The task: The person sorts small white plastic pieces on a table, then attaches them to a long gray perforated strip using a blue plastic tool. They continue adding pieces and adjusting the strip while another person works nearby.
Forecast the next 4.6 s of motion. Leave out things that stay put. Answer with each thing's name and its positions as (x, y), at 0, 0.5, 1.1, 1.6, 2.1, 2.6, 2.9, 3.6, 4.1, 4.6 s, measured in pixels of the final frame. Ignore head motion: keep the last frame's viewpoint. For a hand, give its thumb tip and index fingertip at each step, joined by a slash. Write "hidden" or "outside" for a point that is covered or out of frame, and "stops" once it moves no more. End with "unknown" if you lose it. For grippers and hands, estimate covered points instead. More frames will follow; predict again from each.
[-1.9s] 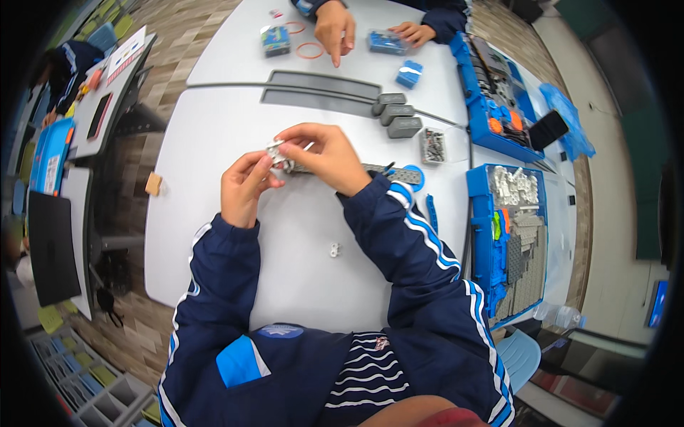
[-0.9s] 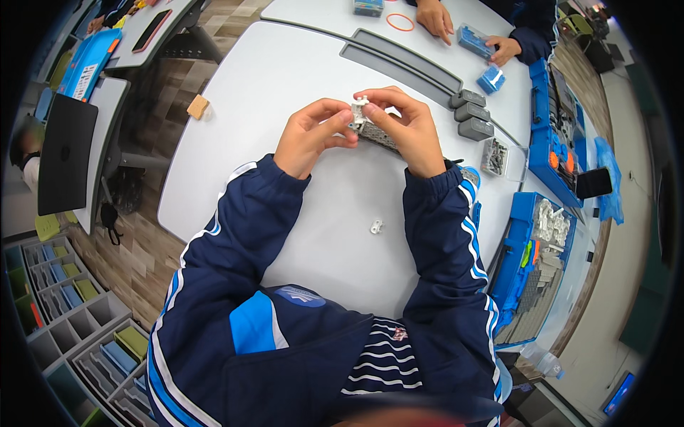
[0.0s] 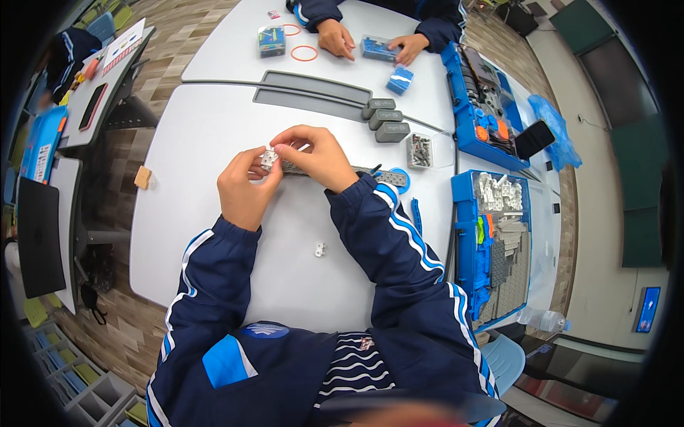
left hand: (276, 163)/(265, 148) (274, 164)/(266, 148) (274, 164)/(266, 149) (279, 163)/(268, 147) (277, 166)/(270, 150) (278, 167)/(271, 151) (278, 166)/(271, 150) (269, 160)/(273, 162) stops

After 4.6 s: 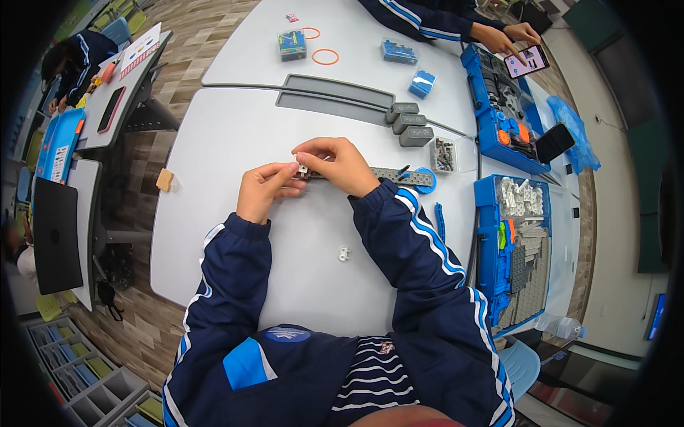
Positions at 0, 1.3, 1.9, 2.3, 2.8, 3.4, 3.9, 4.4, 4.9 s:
gray perforated strip assembly with blue wheel: (374, 173) (334, 178) (339, 183) (338, 181) (336, 182) (341, 184) (366, 182) (361, 174) (336, 137)
white perforated bracket: (302, 169) (304, 165) (308, 177) (310, 175) (309, 174) (313, 177) (312, 175) (296, 166) (272, 134)
left hand: (291, 164)/(299, 168) (292, 157)/(303, 162) (298, 163)/(307, 168) (301, 166)/(307, 169) (301, 170)/(309, 169) (304, 174)/(310, 171) (302, 171)/(307, 165) (310, 177)/(311, 159) (279, 140)/(280, 124)
right hand: (299, 158)/(297, 154) (303, 156)/(302, 156) (304, 166)/(303, 165) (307, 166)/(304, 165) (304, 165)/(303, 166) (310, 167)/(307, 170) (393, 120)/(389, 111) (430, 250)/(453, 222) (355, 261)/(380, 220)

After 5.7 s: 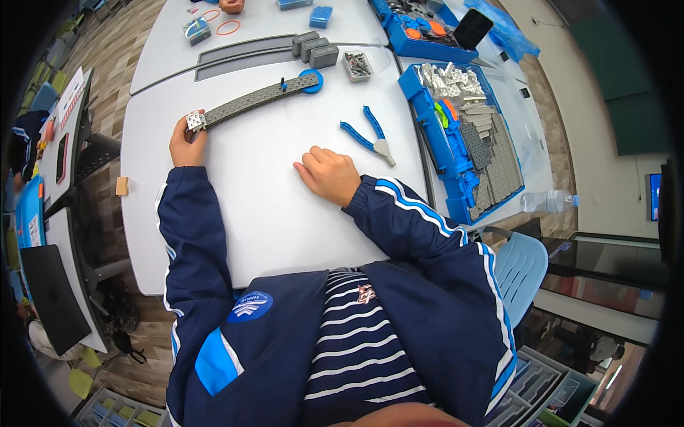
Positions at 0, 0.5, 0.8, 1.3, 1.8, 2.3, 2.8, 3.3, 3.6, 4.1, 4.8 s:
white perforated bracket: (196, 121) (203, 123) (202, 124) (202, 125) (201, 128) (200, 128) (198, 129) (198, 128) (198, 128) (199, 127) (199, 138)
left hand: (202, 130)/(200, 113) (210, 132)/(207, 117) (210, 134)/(208, 120) (210, 136)/(209, 122) (208, 136)/(206, 121) (209, 137)/(205, 123) (209, 138)/(205, 123) (212, 139)/(206, 122) stops
right hand: (300, 166)/(311, 167) (412, 79)/(419, 104) (454, 61)/(461, 68) (444, 64)/(452, 58) (442, 71)/(448, 60) (457, 64)/(456, 61) (452, 67)/(459, 60) (457, 66)/(463, 62) stops

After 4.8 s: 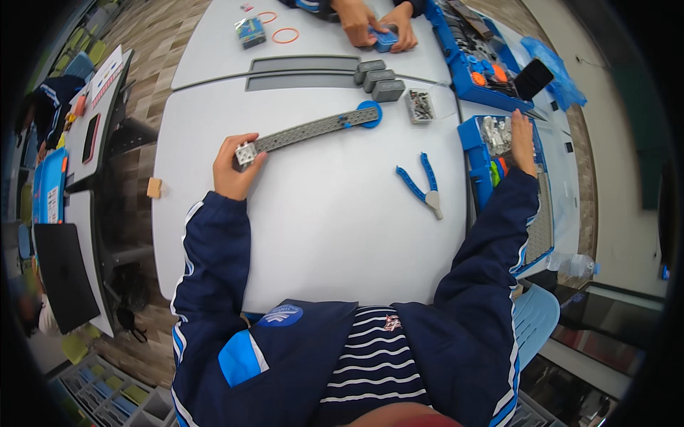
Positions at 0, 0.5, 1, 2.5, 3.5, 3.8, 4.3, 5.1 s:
gray perforated strip assembly with blue wheel: (308, 130) (318, 123) (319, 124) (331, 186) (348, 156) (349, 154) (348, 143) (321, 136)
white perforated bracket: (245, 155) (241, 152) (247, 125) (384, 141) hidden hidden hidden (378, 108)
left hand: (261, 155)/(256, 136) (256, 144)/(263, 124) (258, 127)/(248, 98) (290, 174)/(316, 169) (302, 160)/(308, 147) (303, 157)/(309, 144) (288, 149)/(294, 138) (269, 149)/(269, 135)
right hand: (513, 115)/(517, 109) (399, 137)/(395, 109) (372, 154)/(372, 134) (351, 186)/(345, 179) (390, 156)/(374, 156) (384, 154)/(366, 153) (377, 159)/(357, 154) (348, 183)/(341, 176)

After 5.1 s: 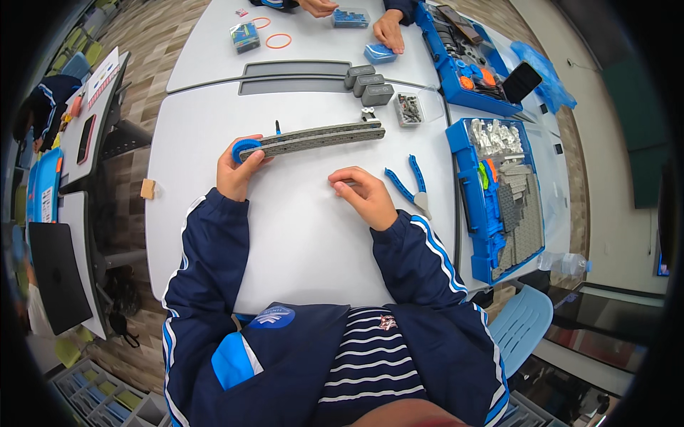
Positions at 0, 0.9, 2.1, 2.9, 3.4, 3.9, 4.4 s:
gray perforated strip assembly with blue wheel: (312, 139) (325, 150) (325, 150) (325, 150) (325, 150) (321, 153) (321, 154)
gray rounded block: (359, 75) (359, 75) (354, 86) stops
left hand: (260, 152)/(261, 138) (366, 73)/(357, 48) (351, 109)/(367, 75) (348, 107)/(364, 73) (287, 176)/(289, 126) (276, 177)/(277, 146) (275, 176)/(277, 153)
right hand: (338, 185)/(331, 179) (413, 81)/(413, 65) (420, 103)/(415, 78) (388, 109)/(387, 87) (379, 114)/(376, 95) (382, 246)/(384, 212) (377, 194)/(395, 135)

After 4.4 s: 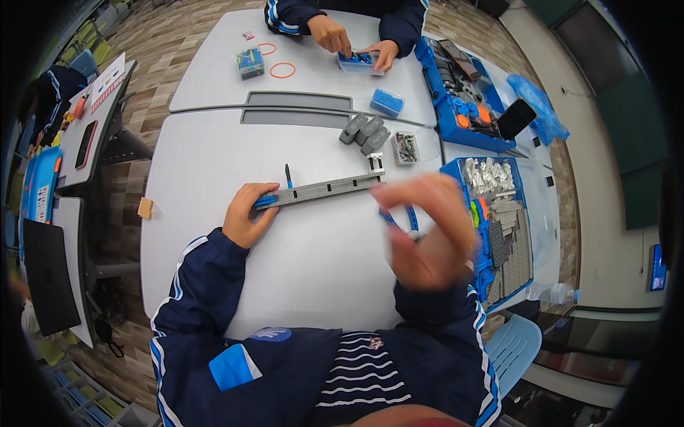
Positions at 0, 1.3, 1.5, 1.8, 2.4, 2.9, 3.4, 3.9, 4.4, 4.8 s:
black smartphone: (516, 118) (516, 118) (516, 118) (516, 118) (514, 116) (512, 114) (508, 113) (494, 106) stops
right hand: (375, 245)/(395, 195) (318, 203)/(315, 177) (318, 203)/(315, 177) (445, 138)/(459, 120) (507, 124)/(511, 127) (503, 132)/(507, 125) (494, 132)/(504, 122) (505, 118)/(508, 121) (498, 104)/(502, 107) (496, 95)/(500, 105)

